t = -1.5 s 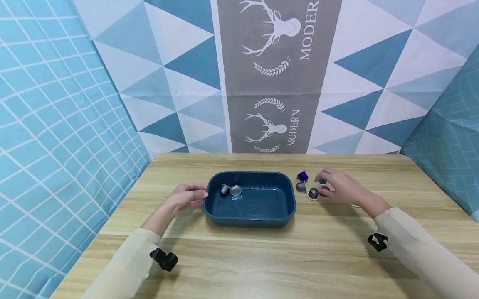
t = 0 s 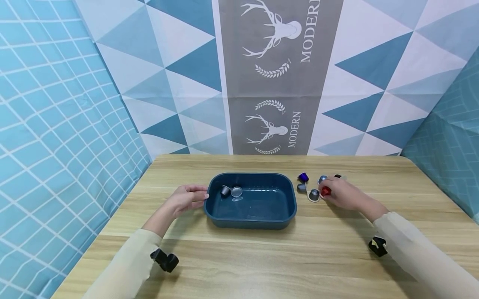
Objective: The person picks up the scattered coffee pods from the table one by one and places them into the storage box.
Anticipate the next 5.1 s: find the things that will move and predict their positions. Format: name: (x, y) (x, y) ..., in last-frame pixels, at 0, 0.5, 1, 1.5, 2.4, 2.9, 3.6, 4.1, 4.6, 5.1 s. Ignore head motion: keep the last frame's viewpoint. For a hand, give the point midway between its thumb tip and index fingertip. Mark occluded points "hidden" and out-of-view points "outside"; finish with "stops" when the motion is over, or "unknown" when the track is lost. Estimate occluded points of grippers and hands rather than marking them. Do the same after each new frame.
red coffee pod: (326, 191) (325, 187) (323, 186) (321, 185) (314, 180) (308, 179) (304, 177) (296, 175) (287, 173) (280, 173)
right hand: (320, 196) (319, 191) (317, 190) (315, 189) (309, 184) (302, 183) (298, 182) (289, 179) (281, 177) (273, 178)

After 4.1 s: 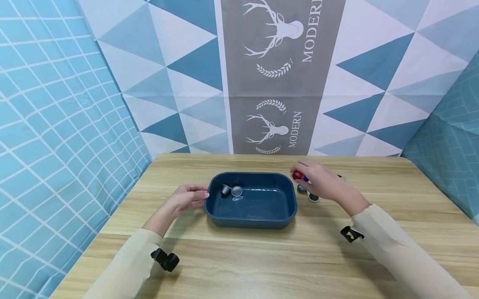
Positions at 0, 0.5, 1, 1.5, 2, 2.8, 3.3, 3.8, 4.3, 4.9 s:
red coffee pod: (297, 175) (288, 172) (281, 172) (274, 172) (267, 173) (254, 177) (247, 179) (243, 185) (245, 187) (247, 191)
right hand: (290, 179) (282, 177) (274, 178) (266, 178) (260, 179) (247, 183) (242, 184) (242, 189) stops

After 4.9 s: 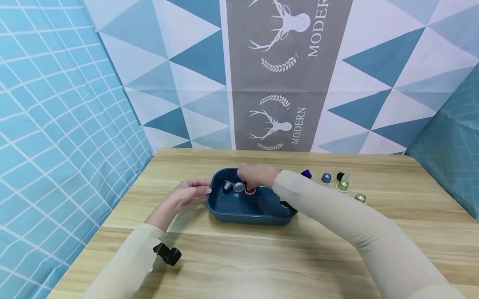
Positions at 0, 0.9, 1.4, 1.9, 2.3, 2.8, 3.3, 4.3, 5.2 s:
right hand: (245, 186) (264, 176) (275, 172) (286, 173) (293, 177) (301, 183) (308, 186) (311, 194) (312, 195)

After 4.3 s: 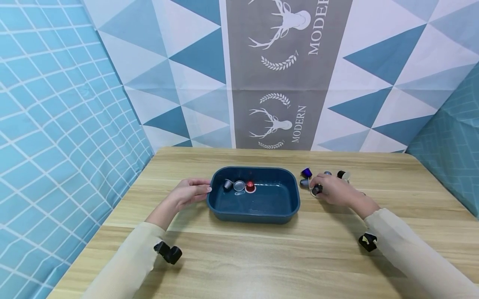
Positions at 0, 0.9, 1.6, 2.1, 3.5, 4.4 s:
black coffee pod: (317, 189) (318, 190) (317, 184) (316, 181) (308, 173) (298, 170)
right hand: (312, 192) (312, 194) (311, 187) (310, 183) (301, 175) (291, 172)

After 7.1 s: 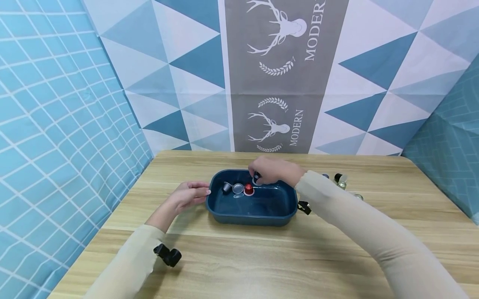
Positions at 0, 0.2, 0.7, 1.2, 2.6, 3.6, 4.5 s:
black coffee pod: (257, 178) (255, 180) (258, 186) (261, 187) stops
right hand: (252, 181) (250, 182) (253, 186) (255, 184) (253, 186) (254, 186) (265, 187)

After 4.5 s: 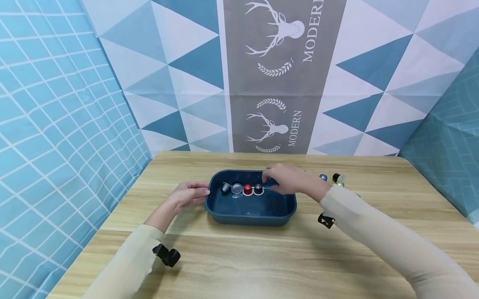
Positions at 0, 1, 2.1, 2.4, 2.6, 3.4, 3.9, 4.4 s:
right hand: (264, 187) (279, 182) (291, 178) (292, 179) (293, 181) (296, 187) stops

